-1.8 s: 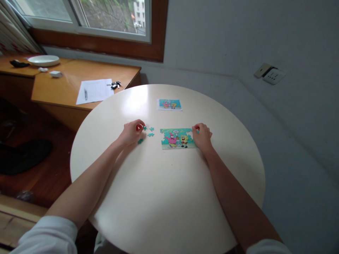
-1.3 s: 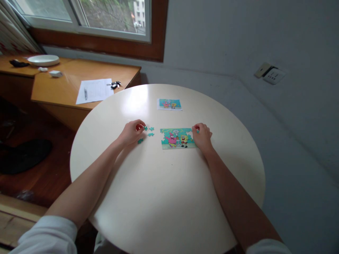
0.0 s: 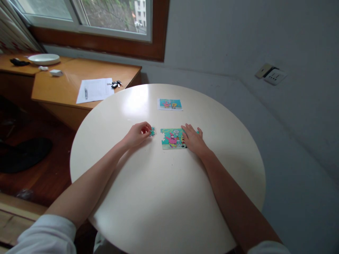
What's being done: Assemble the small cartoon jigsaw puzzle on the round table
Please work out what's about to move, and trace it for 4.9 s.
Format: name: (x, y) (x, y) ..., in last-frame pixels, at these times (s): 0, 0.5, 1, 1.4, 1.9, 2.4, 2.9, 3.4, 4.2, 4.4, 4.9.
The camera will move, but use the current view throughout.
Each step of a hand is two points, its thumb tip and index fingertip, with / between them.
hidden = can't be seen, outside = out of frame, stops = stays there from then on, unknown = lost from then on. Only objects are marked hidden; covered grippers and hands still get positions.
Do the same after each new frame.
small teal jigsaw piece: (152, 131) (154, 133) (157, 136) (157, 136) (161, 135) (162, 135) (157, 132) (156, 133) (156, 130) (156, 129) (162, 131)
left hand: (150, 133)/(150, 132) (151, 133)/(152, 134) (155, 137)/(155, 138) (155, 136)/(154, 137) (162, 135)/(158, 137) (162, 136)/(160, 137) (155, 132)/(156, 132) (155, 133)/(156, 133) (156, 131)/(157, 129) (158, 131)/(155, 130) (162, 132)/(156, 133)
right hand: (184, 133)/(181, 127) (182, 134)/(179, 128) (180, 135)/(177, 128) (179, 136)/(176, 129) (167, 136)/(164, 134) (172, 133)/(170, 134) (194, 128)/(190, 125) (194, 129)/(189, 126) (193, 129)/(189, 127) (192, 129)/(188, 127) (171, 133)/(169, 132)

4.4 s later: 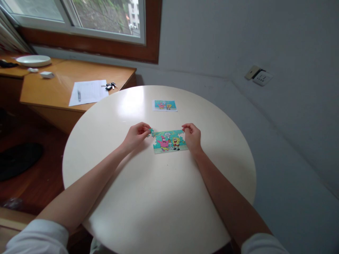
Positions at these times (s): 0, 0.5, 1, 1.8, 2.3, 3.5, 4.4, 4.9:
small teal jigsaw piece: (151, 131) (157, 132) (160, 135) (173, 129) (181, 131) (181, 133) stops
left hand: (153, 132)/(150, 131) (157, 133)/(152, 134) (161, 137)/(155, 138) (160, 138)/(155, 139) (157, 136)/(153, 138) (156, 141)/(157, 142) stops
right hand: (186, 129)/(182, 128) (166, 134)/(164, 133) (162, 135)/(162, 138) (173, 128)/(176, 130) (183, 131)/(180, 131) (180, 133)/(179, 133) stops

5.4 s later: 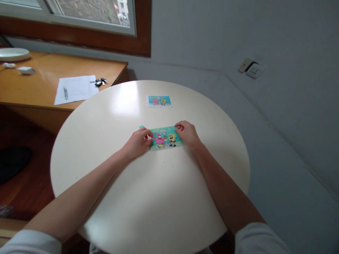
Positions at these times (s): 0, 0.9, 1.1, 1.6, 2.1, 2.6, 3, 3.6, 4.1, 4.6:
small teal jigsaw piece: (175, 130) (176, 130) (176, 130) (176, 131) (177, 131) (177, 131) (176, 127) (157, 134) (154, 134) (147, 132)
left hand: (152, 140)/(152, 140) (151, 138)/(151, 139) (151, 138)/(151, 139) (150, 140)/(153, 141) (151, 141)/(153, 141) (151, 141)/(153, 142) (151, 140)/(152, 140) (153, 137)/(153, 136) (156, 139)/(155, 138) (148, 132)/(149, 132)
right hand: (176, 130)/(174, 129) (174, 131)/(176, 129) (173, 131)/(177, 131) (175, 132)/(177, 132) (175, 131)/(176, 131) (175, 131)/(177, 133) (175, 128)/(177, 130) (159, 137)/(161, 137) (156, 137)/(153, 138) (165, 132)/(160, 132)

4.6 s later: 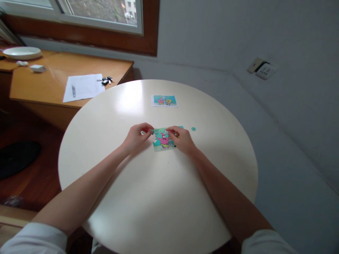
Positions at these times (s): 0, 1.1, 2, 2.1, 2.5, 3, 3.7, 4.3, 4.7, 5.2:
left hand: (153, 131)/(153, 132) (151, 134)/(153, 135) (151, 134)/(153, 136) (151, 134)/(153, 136) (150, 135)/(152, 136) (151, 134)/(153, 136) (151, 136)/(154, 136) (152, 135)/(154, 135) (151, 135)/(154, 136) (148, 139)/(154, 138)

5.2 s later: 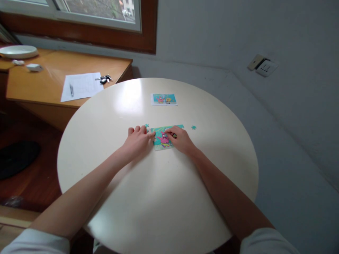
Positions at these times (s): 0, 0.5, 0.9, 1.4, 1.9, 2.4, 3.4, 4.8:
left hand: (148, 138)/(154, 137) (140, 135)/(152, 132) (147, 136)/(154, 137) (151, 134)/(152, 136) (151, 134)/(152, 137) stops
right hand: (167, 134)/(164, 135) (168, 135)/(163, 135) (167, 135)/(163, 135) (168, 134)/(163, 135) (167, 135)/(163, 135) (162, 137)/(159, 135) (159, 139)/(155, 133) (159, 139)/(155, 133)

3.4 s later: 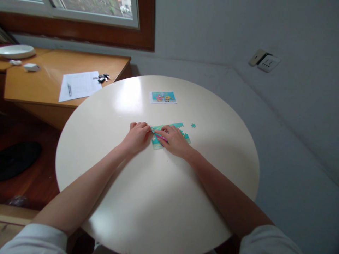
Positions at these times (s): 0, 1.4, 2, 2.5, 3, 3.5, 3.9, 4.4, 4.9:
small teal jigsaw piece: (153, 131) hidden hidden hidden hidden hidden (145, 123) (135, 123) (135, 123)
left hand: (151, 132)/(152, 134) (152, 131)/(152, 135) (151, 132)/(152, 135) (150, 130)/(151, 132) (149, 128)/(152, 131) (149, 128)/(152, 130) (142, 122)/(144, 123) (132, 122)/(134, 125) (131, 122)/(135, 125)

